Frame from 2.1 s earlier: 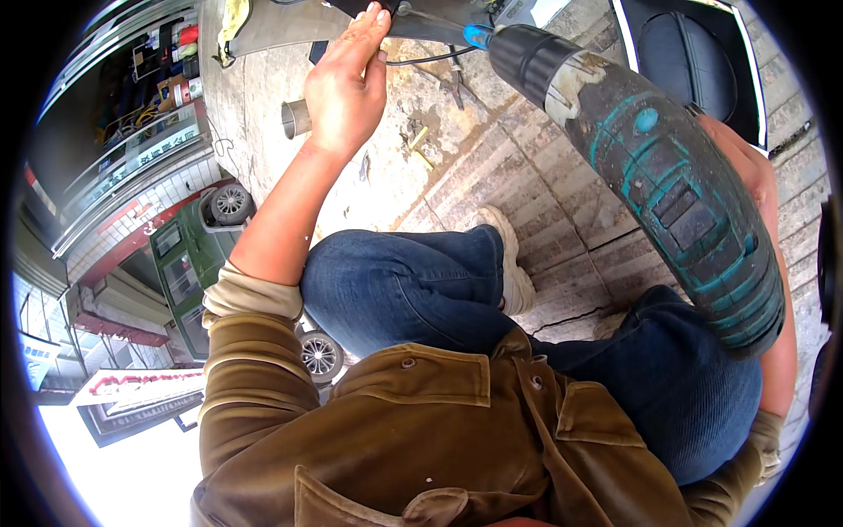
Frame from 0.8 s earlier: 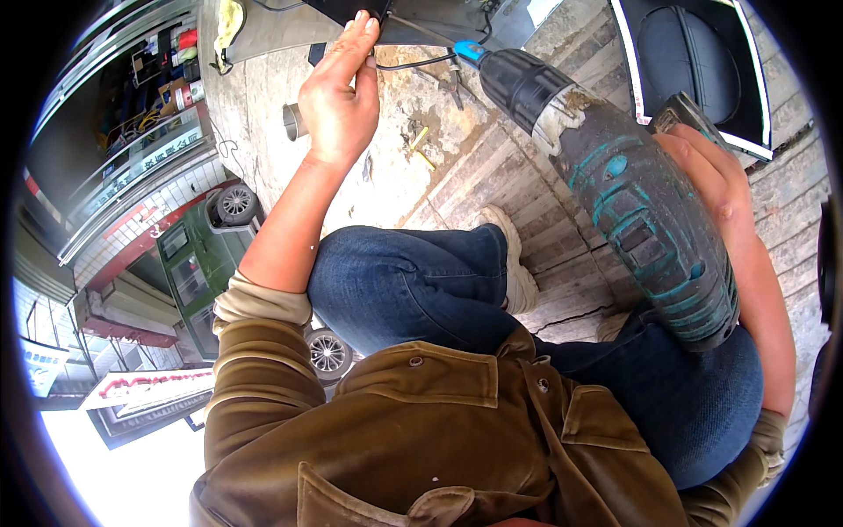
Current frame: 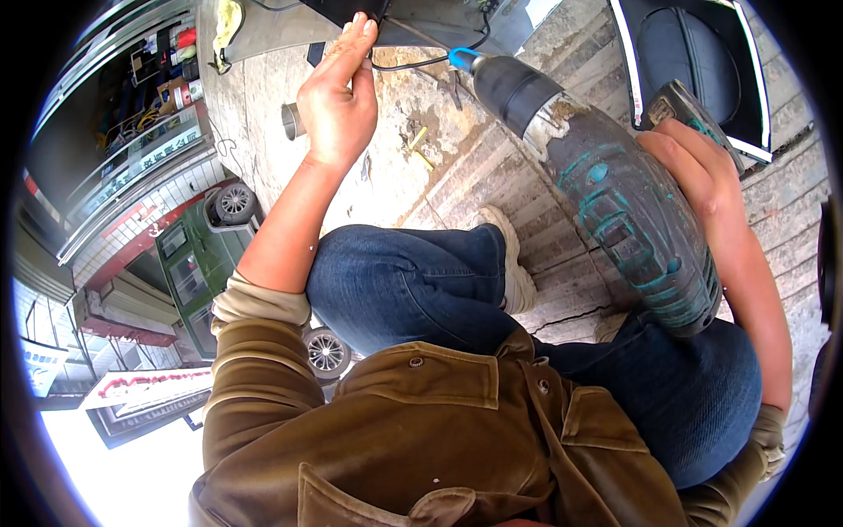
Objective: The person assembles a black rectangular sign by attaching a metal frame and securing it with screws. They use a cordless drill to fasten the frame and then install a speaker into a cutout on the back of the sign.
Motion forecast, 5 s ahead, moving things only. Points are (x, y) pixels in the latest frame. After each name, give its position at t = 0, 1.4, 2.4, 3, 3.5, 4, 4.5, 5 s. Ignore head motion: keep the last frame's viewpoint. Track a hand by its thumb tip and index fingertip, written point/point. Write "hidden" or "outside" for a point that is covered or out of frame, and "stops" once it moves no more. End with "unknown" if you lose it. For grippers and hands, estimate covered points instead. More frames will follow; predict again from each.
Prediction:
teal and black cordless drill: (609, 198) (584, 194) (635, 198) (637, 145) (409, 147) (365, 153) (371, 151) (367, 158)
right hand: (657, 179)/(642, 145) (624, 189)/(614, 149) (639, 249)/(639, 197) (643, 242)/(612, 145) (420, 179)/(402, 149) (302, 0)/outside outside outside

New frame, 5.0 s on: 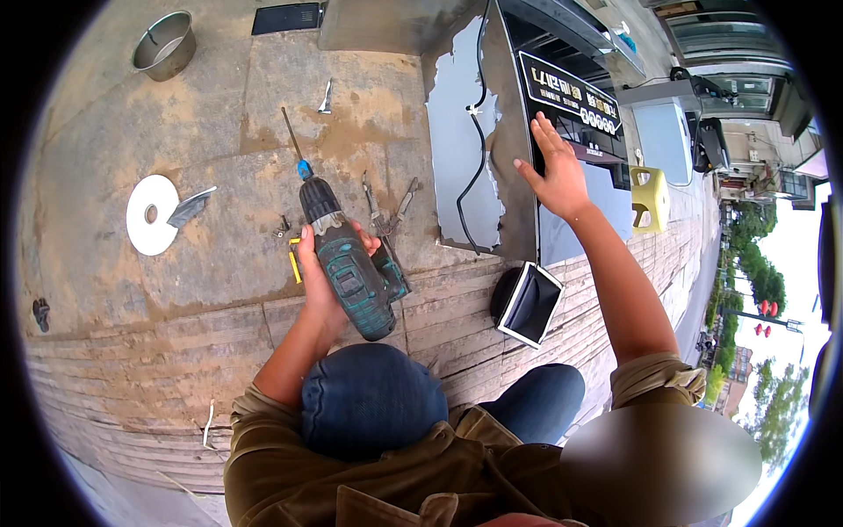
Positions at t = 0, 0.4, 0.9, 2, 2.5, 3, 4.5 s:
teal and black cordless drill: (346, 266) (338, 268) (356, 273) (314, 265) (310, 266) (318, 263) (155, 230)
left hand: (300, 224)/(355, 227) (295, 227)/(351, 230) (329, 224)/(378, 237) (276, 230)/(332, 227) (281, 226)/(337, 224) (291, 225)/(347, 227) (119, 231)/(153, 205)
right hand: (518, 163)/(536, 121) (544, 223)/(551, 187) (531, 121)/(554, 100) (584, 232)/(577, 238) (581, 231)/(574, 237) (585, 231)/(577, 237) (529, 338)/(526, 335)

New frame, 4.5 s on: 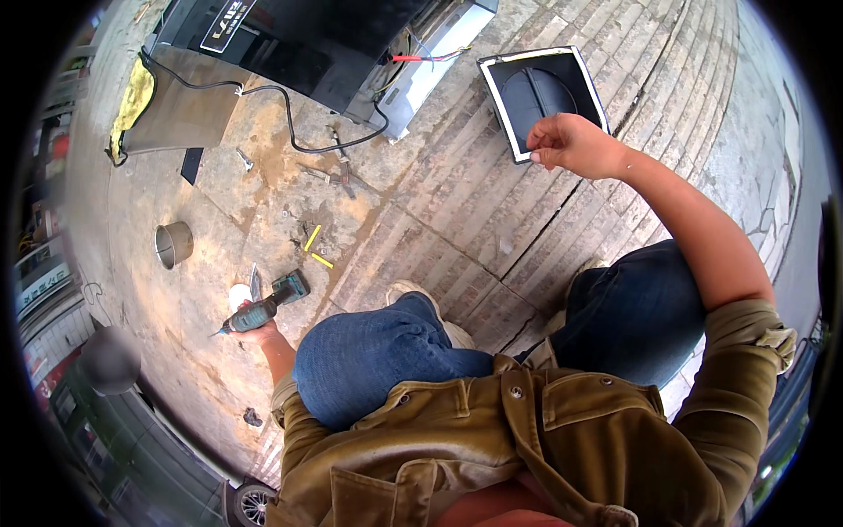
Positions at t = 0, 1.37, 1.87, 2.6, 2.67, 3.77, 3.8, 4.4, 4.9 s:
teal and black cordless drill: (259, 311) hidden (384, 229) stops
black square duct adapter with white-edged flange: (543, 100) (525, 109) (539, 101) (500, 57) (493, 55) (445, 32) (443, 29) (430, 17) (425, 12)
left hand: (230, 333)/(236, 305) (399, 90)/(389, 80) (409, 101)/(402, 92) (425, 102)/(428, 63) (426, 104)/(431, 65) (403, 50)/(404, 65) (403, 47)/(405, 63) (379, 33)/(381, 43) (410, 46)/(400, 54)
right hand: (533, 157)/(536, 154) (589, 143)/(584, 140) (602, 132)/(598, 132) (570, 59)/(568, 62) (566, 54)/(564, 58) (502, 6)/(500, 15) (493, 1)/(493, 11) outside outside

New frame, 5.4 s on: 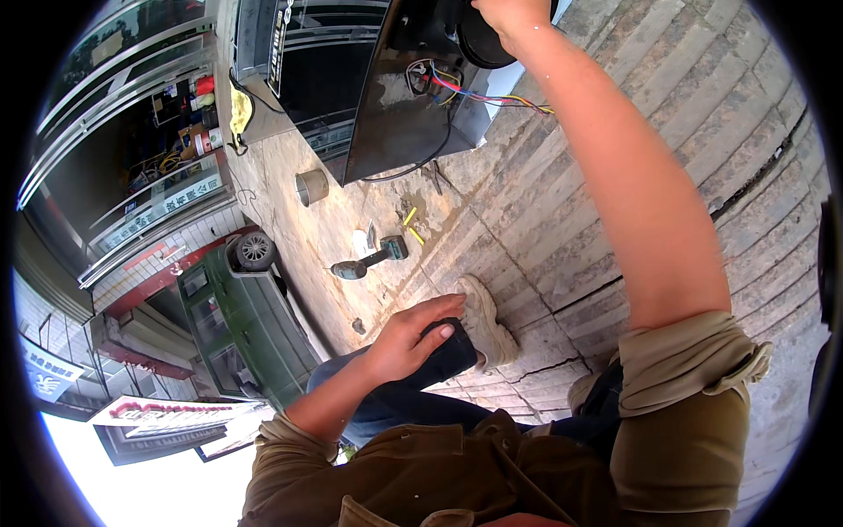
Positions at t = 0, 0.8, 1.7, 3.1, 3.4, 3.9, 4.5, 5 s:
black square duct adapter with white-edged flange: (477, 29) (485, 35) (474, 11) (535, 41) (556, 42) (608, 44) (657, 27) (662, 28)
left hand: (447, 326)/(458, 299) (442, 301)/(451, 277) (455, 292)/(463, 269) (440, 335)/(453, 306) (444, 341)/(457, 311) (465, 342)/(482, 313) (483, 342)/(505, 311) unknown
right hand: outside outside outside outside outside outside (719, 20)/(715, 26) (732, 29)/(736, 33)

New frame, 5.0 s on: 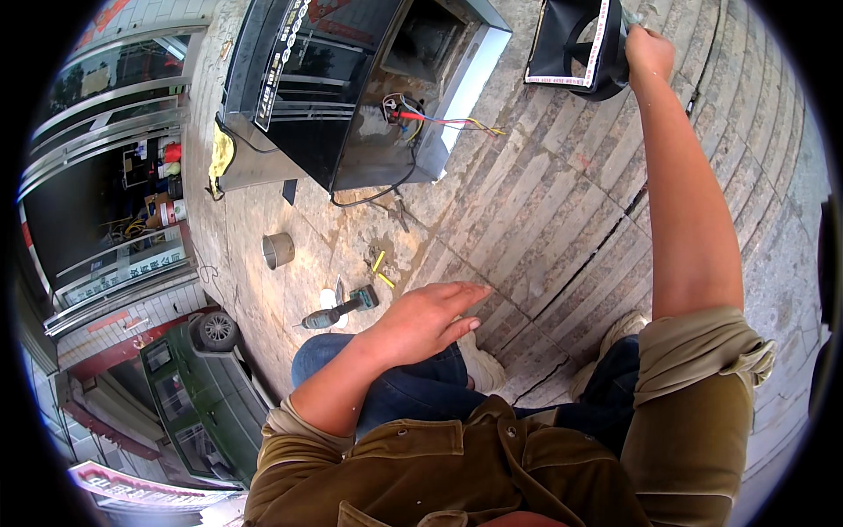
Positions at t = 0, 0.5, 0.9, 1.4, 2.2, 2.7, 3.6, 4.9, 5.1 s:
black square duct adapter with white-edged flange: (580, 46) (569, 46) (539, 58) (562, 46) (523, 43) (483, 44) (466, 55) (439, 56) (443, 55)
right hand: (631, 26)/(636, 30) (597, 18)/(599, 26) (563, 17)/(562, 20) (595, 16)/(590, 16) (546, 9)/(546, 11) (462, 61)/(476, 60) (449, 57)/(460, 61) (414, 35)/(426, 38) (422, 39)/(431, 43)

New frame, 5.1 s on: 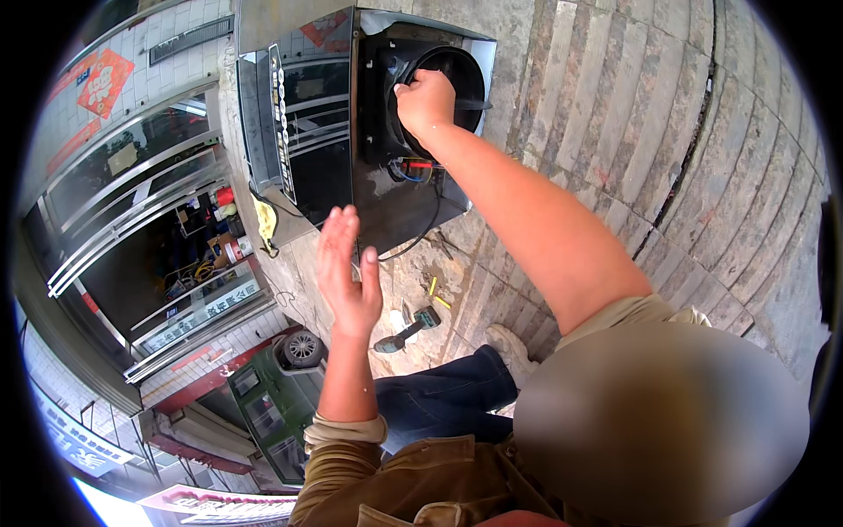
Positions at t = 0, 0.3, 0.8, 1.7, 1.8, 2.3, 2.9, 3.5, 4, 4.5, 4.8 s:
teal and black cordless drill: (400, 339) (400, 339) (400, 339) (400, 339) (400, 339) (400, 339) (400, 339) (406, 334) (417, 335) (534, 265) (576, 257)
black square duct adapter with white-edged flange: (424, 100) (419, 86) (423, 79) (423, 79) (420, 81) (418, 90) (529, 71) (683, 5) (412, 287) stops
left hand: (369, 247)/(356, 214) (377, 158)/(334, 122) stops
right hand: (396, 92)/(407, 91) (385, 93)/(394, 95) (388, 96)/(395, 96) (385, 92)/(396, 96) (385, 92)/(398, 97) (396, 92)/(405, 96) outside unknown

